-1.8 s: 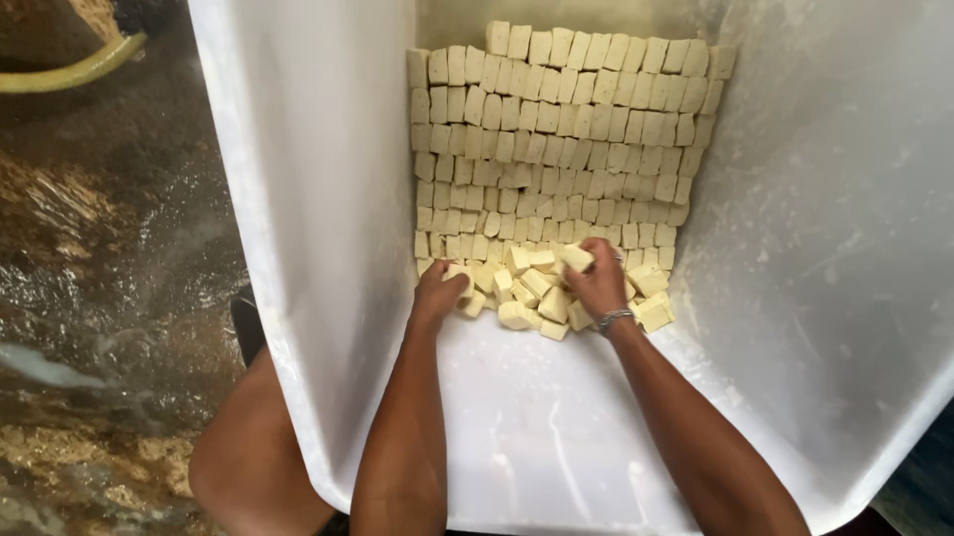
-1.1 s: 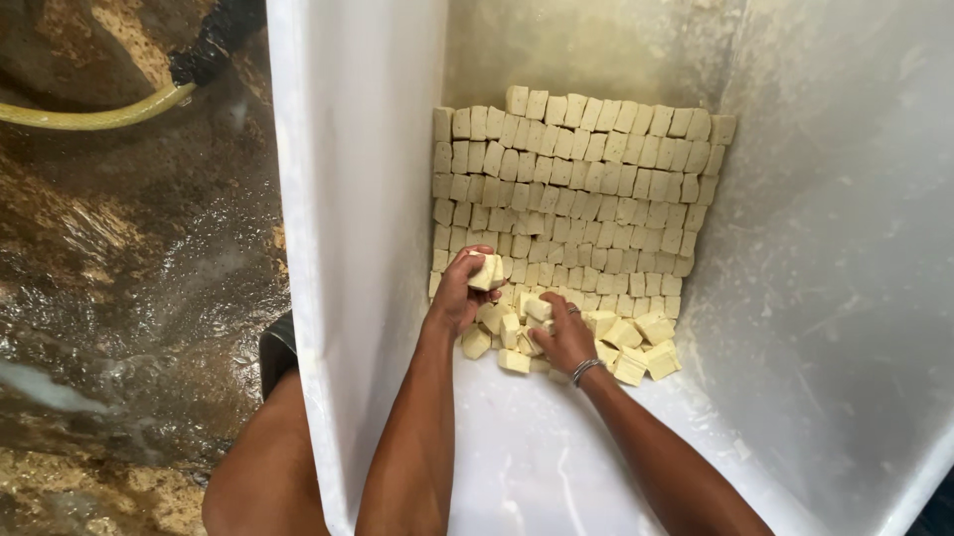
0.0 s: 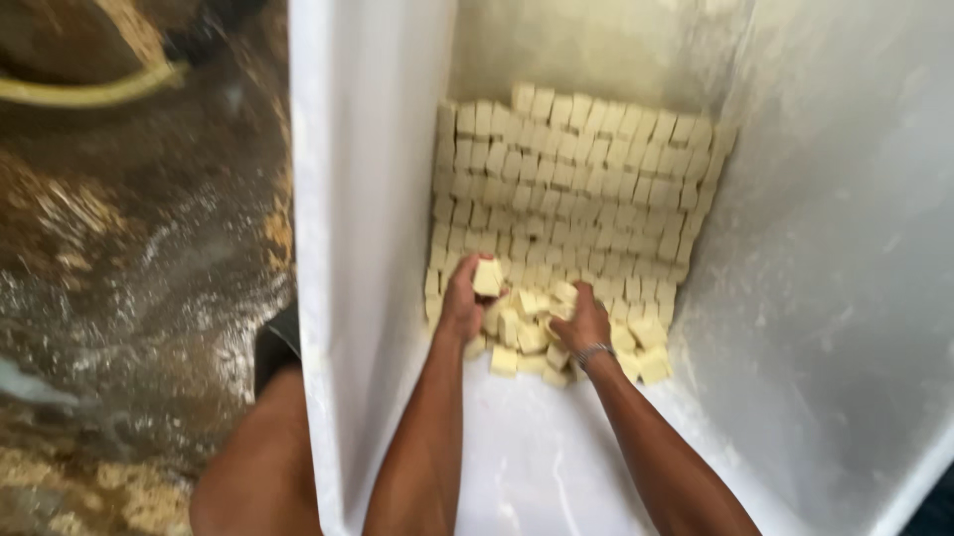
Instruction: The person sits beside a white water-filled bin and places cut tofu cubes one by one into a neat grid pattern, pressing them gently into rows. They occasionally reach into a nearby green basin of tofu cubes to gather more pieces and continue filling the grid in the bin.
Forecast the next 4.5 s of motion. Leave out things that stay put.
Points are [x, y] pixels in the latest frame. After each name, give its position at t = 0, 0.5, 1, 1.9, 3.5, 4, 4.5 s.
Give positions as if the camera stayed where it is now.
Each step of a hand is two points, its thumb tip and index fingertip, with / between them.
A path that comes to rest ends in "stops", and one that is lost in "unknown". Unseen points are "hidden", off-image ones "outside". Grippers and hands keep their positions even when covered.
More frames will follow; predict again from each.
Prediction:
pale tofu cube: [487, 277] [544, 233] [526, 238] [544, 238] hidden hidden hidden
bunch of pale tofu cubes: [563, 299] [579, 215] [491, 60] [476, 86] stops
left hand: [475, 254]/[490, 253] [511, 223]/[540, 210] [501, 222]/[521, 212] [520, 218]/[551, 222] unknown
right hand: [548, 320]/[571, 282] [540, 243]/[593, 205] [501, 100]/[494, 39] [538, 251]/[538, 212] unknown

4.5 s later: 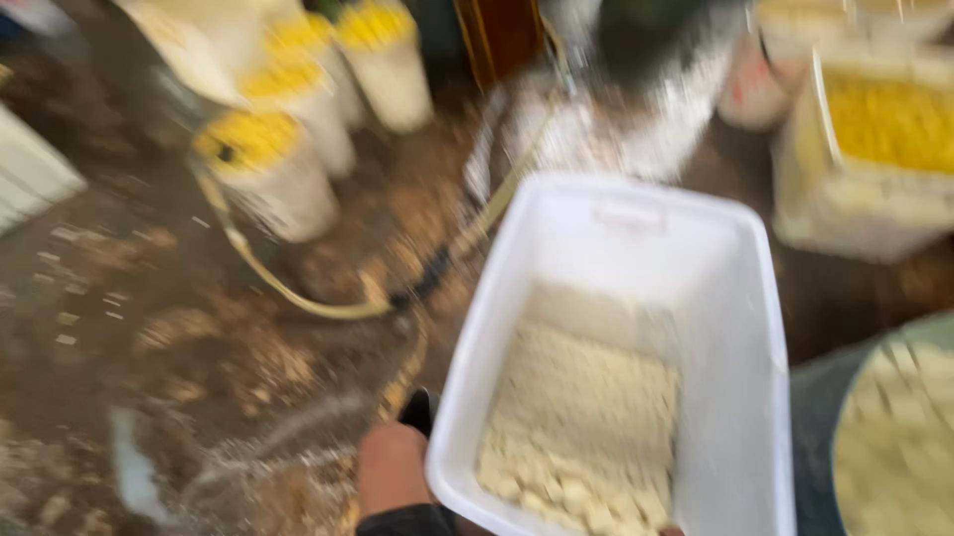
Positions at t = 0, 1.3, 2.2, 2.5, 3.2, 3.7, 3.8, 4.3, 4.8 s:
bunch of pale tofu cubes: hidden hidden [529, 503] [507, 486] [501, 521] [499, 526] [499, 526] [549, 410] [626, 339]
bunch of pale tofu cubes: hidden [650, 501] [606, 512] [578, 513] [603, 499] [584, 525] [584, 520] [577, 502] [653, 345]
left hand: [429, 437]/[438, 445] [475, 399]/[484, 387] [537, 514]/[523, 502] [512, 499]/[503, 490] outside/[500, 529] outside outside [554, 409]/[554, 407] [629, 342]/[630, 331]

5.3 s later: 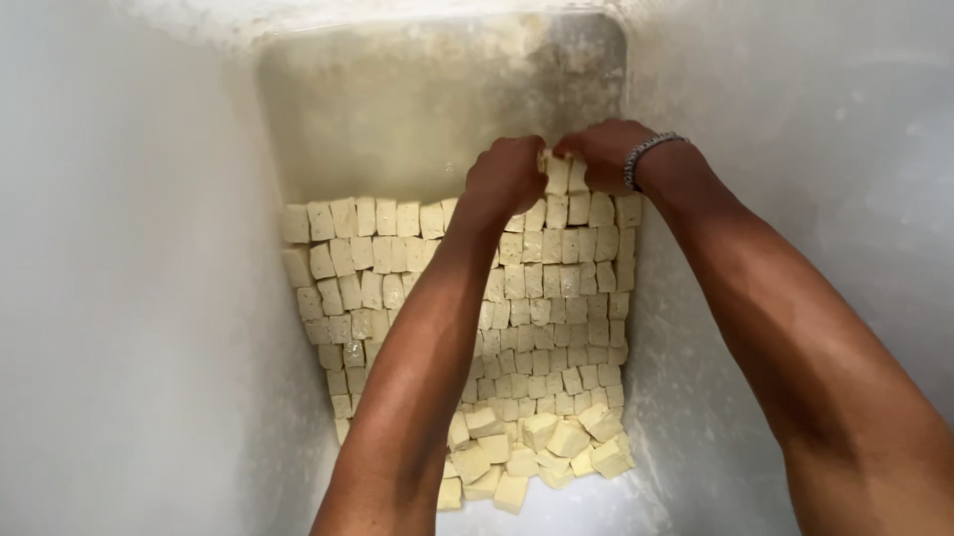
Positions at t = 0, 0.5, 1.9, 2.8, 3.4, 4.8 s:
bunch of pale tofu cubes: [543, 168] [525, 179] [531, 173] stops
bunch of pale tofu cubes: [580, 171] [564, 190] [599, 175] stops
bunch of pale tofu cubes: hidden hidden [434, 408] [471, 390] [403, 394] [449, 434]
bunch of pale tofu cubes: hidden hidden [569, 400] [536, 397] [494, 399] [521, 418]
left hand: [542, 170]/[545, 151] [531, 183]/[532, 142] [438, 423]/[426, 397] [477, 392]/[461, 377] [414, 387]/[413, 367] [465, 440]/[449, 415]
right hand: [610, 170]/[562, 154] [576, 177]/[541, 155] [589, 404]/[586, 383] [528, 408]/[542, 381] [476, 403]/[501, 381] [516, 442]/[523, 397]

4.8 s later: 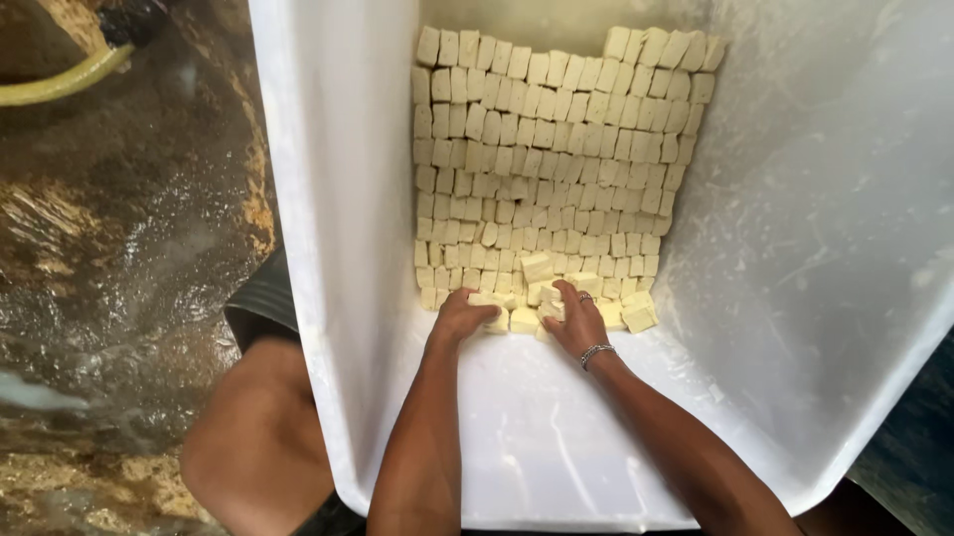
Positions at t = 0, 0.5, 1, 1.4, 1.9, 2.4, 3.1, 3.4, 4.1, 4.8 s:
bunch of pale tofu cubes: [486, 305] [514, 316] [506, 313] [495, 169] outside [542, 32] [516, 28] stops
bunch of pale tofu cubes: [552, 301] [559, 308] [540, 314] [543, 302] [557, 13] [568, 58] [539, 50] [551, 47] [583, 39] [583, 39]
bunch of pale tofu cubes: hidden hidden hidden hidden hidden hidden hidden hidden [617, 301] [562, 287]
left hand: [502, 307]/[486, 292] [535, 320]/[516, 310] [516, 310]/[510, 309] [493, 169]/[497, 161] outside [529, 60]/[519, 42] [513, 24]/[504, 47] [514, 32]/[504, 5] [500, 303]/[490, 286] [531, 287]/[531, 267]
right hand: [543, 321]/[556, 283] [554, 321]/[553, 281] [539, 340]/[539, 293] [535, 329]/[540, 285] [561, 59]/[543, 22] [567, 87]/[561, 59] [531, 85]/[526, 41] [557, 59]/[544, 22] [612, 333]/[611, 322] [550, 286]/[576, 271]

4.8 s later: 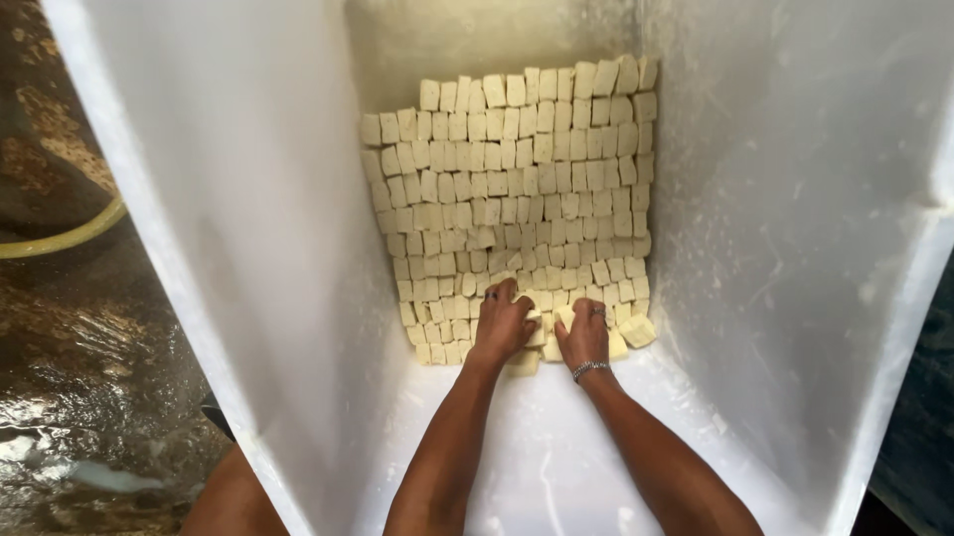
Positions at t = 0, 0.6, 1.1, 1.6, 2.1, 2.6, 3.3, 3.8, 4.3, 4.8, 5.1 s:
bunch of pale tofu cubes: [568, 317] [599, 293] [653, 328] [578, 260] [566, 253] [582, 279] [472, 126] [402, 115] [393, 106] [383, 98] [383, 98]
pale tofu cube: hidden hidden hidden [510, 312] [501, 287] [543, 256] [475, 146] hidden hidden hidden hidden
left hand: [534, 323]/[531, 303] [552, 303]/[542, 286] [559, 293]/[540, 260] [516, 307]/[518, 285] [487, 268]/[511, 274] [514, 246]/[539, 232] [389, 168]/[341, 116] [304, 161]/[250, 110] [291, 187]/[248, 127] [265, 154]/[228, 113] [273, 140]/[243, 91]
right hand: [556, 318]/[578, 299] [591, 291]/[606, 271] [659, 317]/[670, 291] [569, 268]/[585, 240] [552, 261]/[582, 226] [558, 277]/[601, 234] [472, 143]/[501, 73] [413, 110]/[389, 92] [415, 96]/[395, 76] [459, 101]/[459, 97] [626, 262]/[618, 252]

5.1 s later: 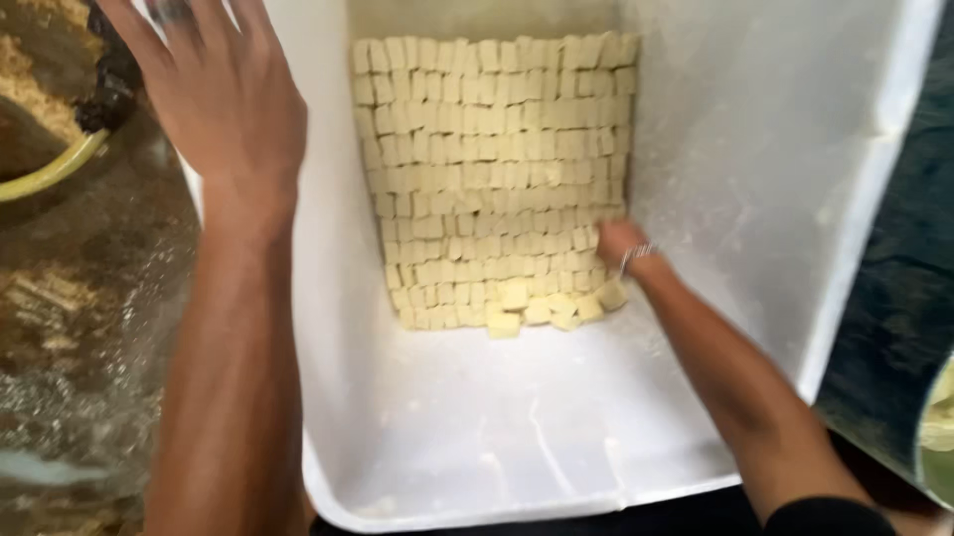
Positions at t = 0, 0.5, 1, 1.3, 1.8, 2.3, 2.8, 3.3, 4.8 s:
bunch of pale tofu cubes: [511, 295] [530, 310] [492, 308] [487, 319] [505, 322] [519, 318] [515, 314] [504, 158] [543, 48]
bunch of pale tofu cubes: [608, 296] [588, 307] [570, 310] [577, 306] [559, 297] [564, 285] [562, 296] [601, 99] [584, 25]
left hand: [273, 78]/[246, 23] [517, 314]/[524, 290] [502, 312]/[487, 293] [500, 314]/[486, 316] [507, 307]/[497, 322] [527, 314]/[505, 307] [525, 312]/[510, 305] [503, 148]/[499, 131] [545, 55]/[545, 24]
right hand: [597, 236]/[589, 228] [599, 299]/[598, 291] [573, 314]/[581, 289] [579, 316]/[586, 291] [553, 314]/[559, 281] [558, 306]/[566, 271] [553, 324]/[576, 278] [589, 145]/[606, 84] [573, 34]/[566, 43]

